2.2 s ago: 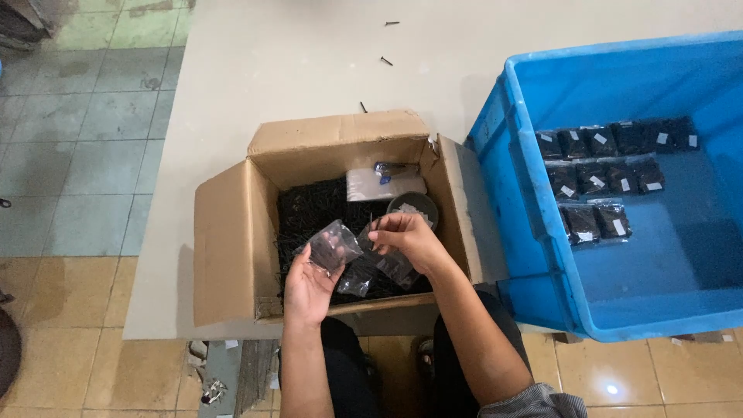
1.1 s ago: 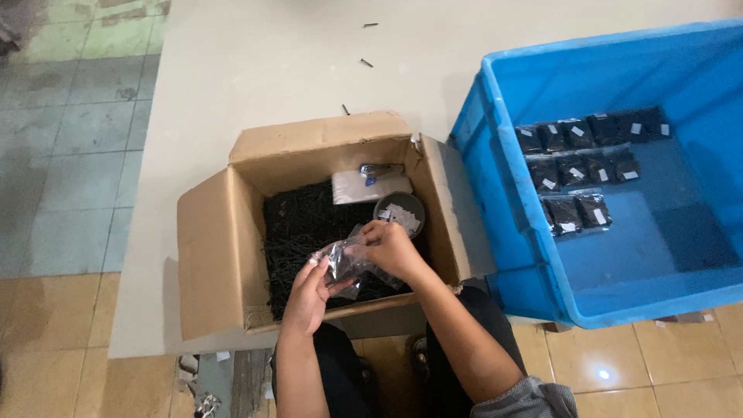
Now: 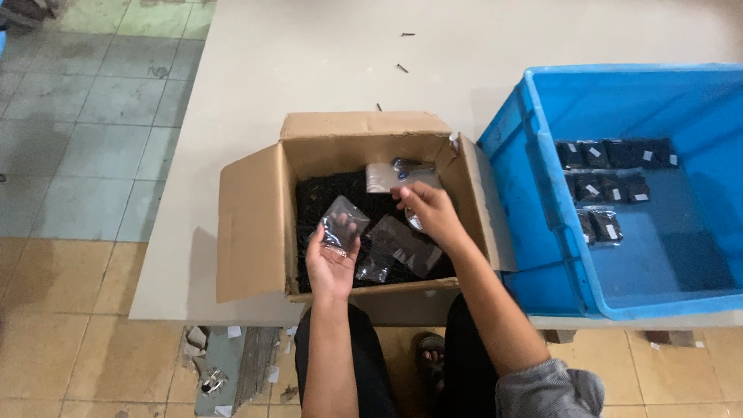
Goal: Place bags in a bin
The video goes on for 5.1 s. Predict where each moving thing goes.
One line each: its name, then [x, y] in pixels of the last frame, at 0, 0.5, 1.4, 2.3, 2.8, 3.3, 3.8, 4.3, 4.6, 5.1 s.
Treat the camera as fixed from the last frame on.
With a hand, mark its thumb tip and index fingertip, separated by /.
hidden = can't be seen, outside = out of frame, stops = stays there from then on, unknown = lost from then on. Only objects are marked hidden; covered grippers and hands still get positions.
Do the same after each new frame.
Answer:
small clear plastic bag of black screws: [342, 224] [333, 227] [334, 230] [326, 230] [330, 230] [370, 233] [378, 242] [376, 240] [370, 235] [332, 226]
left hand: [322, 223]/[335, 217] [311, 230]/[324, 220] [314, 232]/[326, 222] [308, 234]/[317, 224] [311, 233]/[322, 223] [342, 227]/[364, 223] [355, 234]/[370, 233] [356, 232]/[367, 230] [345, 226]/[363, 224] [304, 231]/[324, 217]
right hand: [399, 190]/[392, 193] [366, 226]/[375, 217] [357, 222]/[357, 219] [348, 233]/[355, 229] [347, 222]/[349, 218] [401, 210]/[405, 212] [387, 238]/[392, 238] [390, 231]/[392, 229] [387, 227]/[382, 224] [361, 221]/[364, 221]

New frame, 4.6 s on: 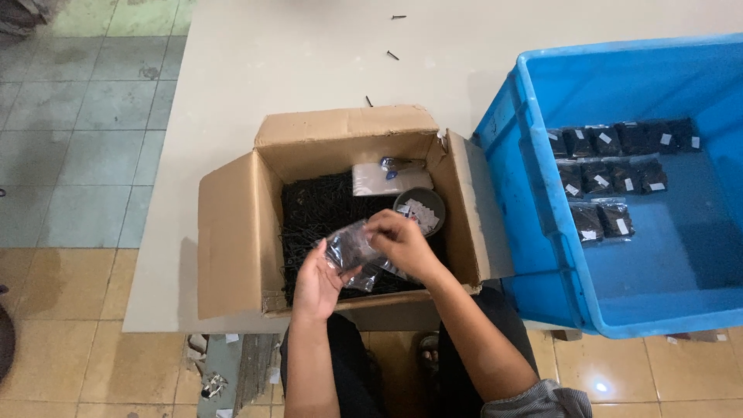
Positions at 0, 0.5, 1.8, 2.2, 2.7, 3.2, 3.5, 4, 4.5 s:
small clear plastic bag of black screws: [351, 246] [310, 238] [311, 239] [319, 238] [349, 243] [355, 247] [361, 253] [356, 246] [349, 237]
left hand: [324, 237]/[345, 233] [281, 245]/[302, 228] [285, 245]/[302, 233] [295, 241]/[313, 229] [319, 239]/[340, 231] [330, 239]/[353, 233] [346, 246]/[362, 238] [337, 241]/[350, 234] [335, 244]/[340, 228]
right hand: [367, 239]/[362, 236] [346, 228]/[350, 227] [349, 230]/[347, 230] [374, 207]/[379, 206] [374, 225]/[380, 225] [371, 246]/[373, 245] [373, 246]/[377, 248] [375, 233]/[369, 236] [377, 223]/[369, 212]

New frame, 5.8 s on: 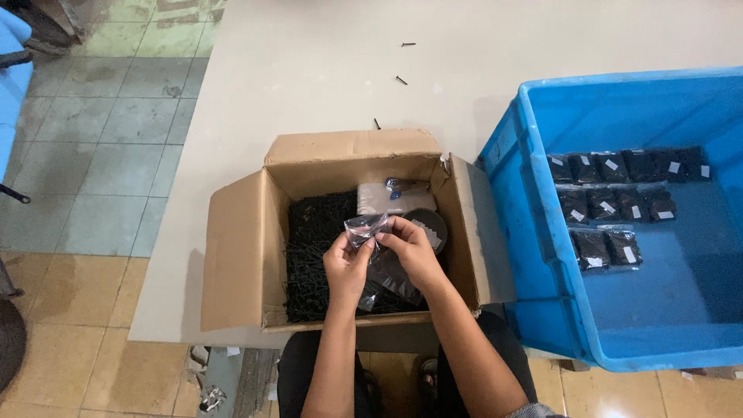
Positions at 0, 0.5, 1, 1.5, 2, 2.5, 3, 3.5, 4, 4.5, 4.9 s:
left hand: [374, 239]/[369, 230] [371, 237]/[371, 234] [367, 236]/[367, 235] [364, 240]/[365, 240] [363, 239]/[364, 236] [362, 239]/[359, 231] [360, 238]/[358, 231] [361, 239]/[360, 233] [369, 244]/[362, 228] [361, 239]/[356, 226] [363, 241]/[354, 226]

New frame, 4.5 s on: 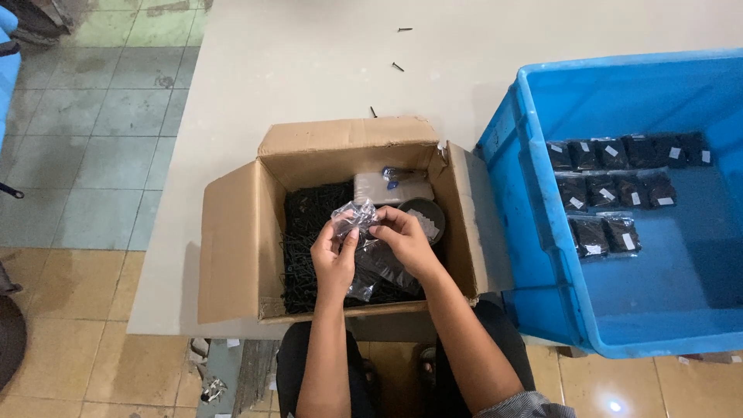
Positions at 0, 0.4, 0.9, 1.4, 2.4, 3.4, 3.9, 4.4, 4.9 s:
left hand: [357, 230]/[352, 216] [360, 231]/[350, 216] [357, 231]/[346, 216] [359, 230]/[354, 217] [356, 229]/[351, 217] [365, 235]/[352, 217] [355, 231]/[342, 216] [350, 230]/[337, 216] [362, 230]/[351, 216]

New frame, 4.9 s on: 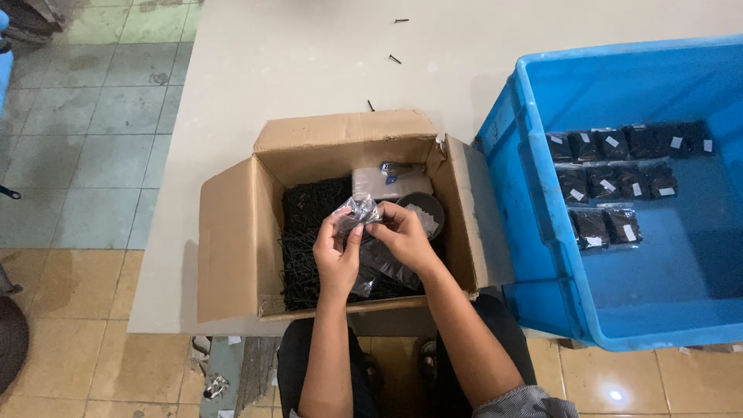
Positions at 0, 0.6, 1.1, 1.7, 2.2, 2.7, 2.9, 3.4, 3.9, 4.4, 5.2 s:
small clear plastic bag of black screws: [358, 212] [347, 214] [346, 215] [343, 216] [348, 216] [347, 214] [346, 215] [346, 219] stops
left hand: [360, 225]/[349, 211] [353, 228]/[342, 210] [348, 224]/[341, 212] [351, 225]/[341, 210] [350, 223]/[339, 210] [347, 224]/[336, 210] stops

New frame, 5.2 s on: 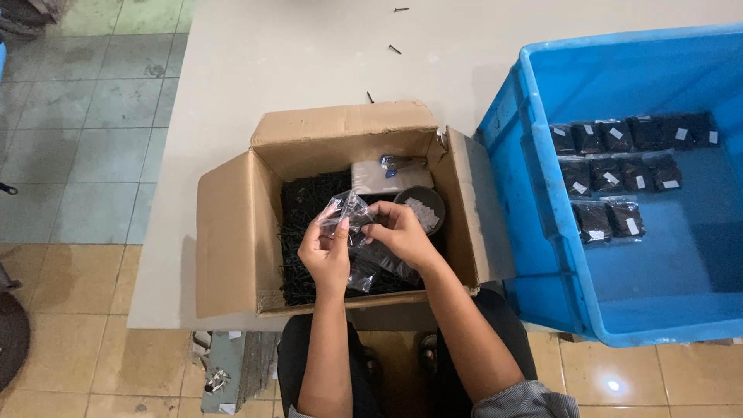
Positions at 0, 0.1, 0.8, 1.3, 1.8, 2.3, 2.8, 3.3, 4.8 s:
left hand: [344, 220]/[331, 207] [343, 220]/[330, 208] [354, 221]/[342, 207] [360, 221]/[348, 205] [365, 230]/[353, 204] [361, 230]/[349, 209] [353, 224]/[339, 209] [354, 223]/[340, 211] [363, 232]/[340, 208]
right hand: [361, 231]/[360, 221] [363, 228]/[360, 220] [370, 222]/[363, 213] [375, 221]/[368, 219] [372, 223]/[366, 221] [367, 224]/[364, 220] [362, 229]/[359, 218] stops

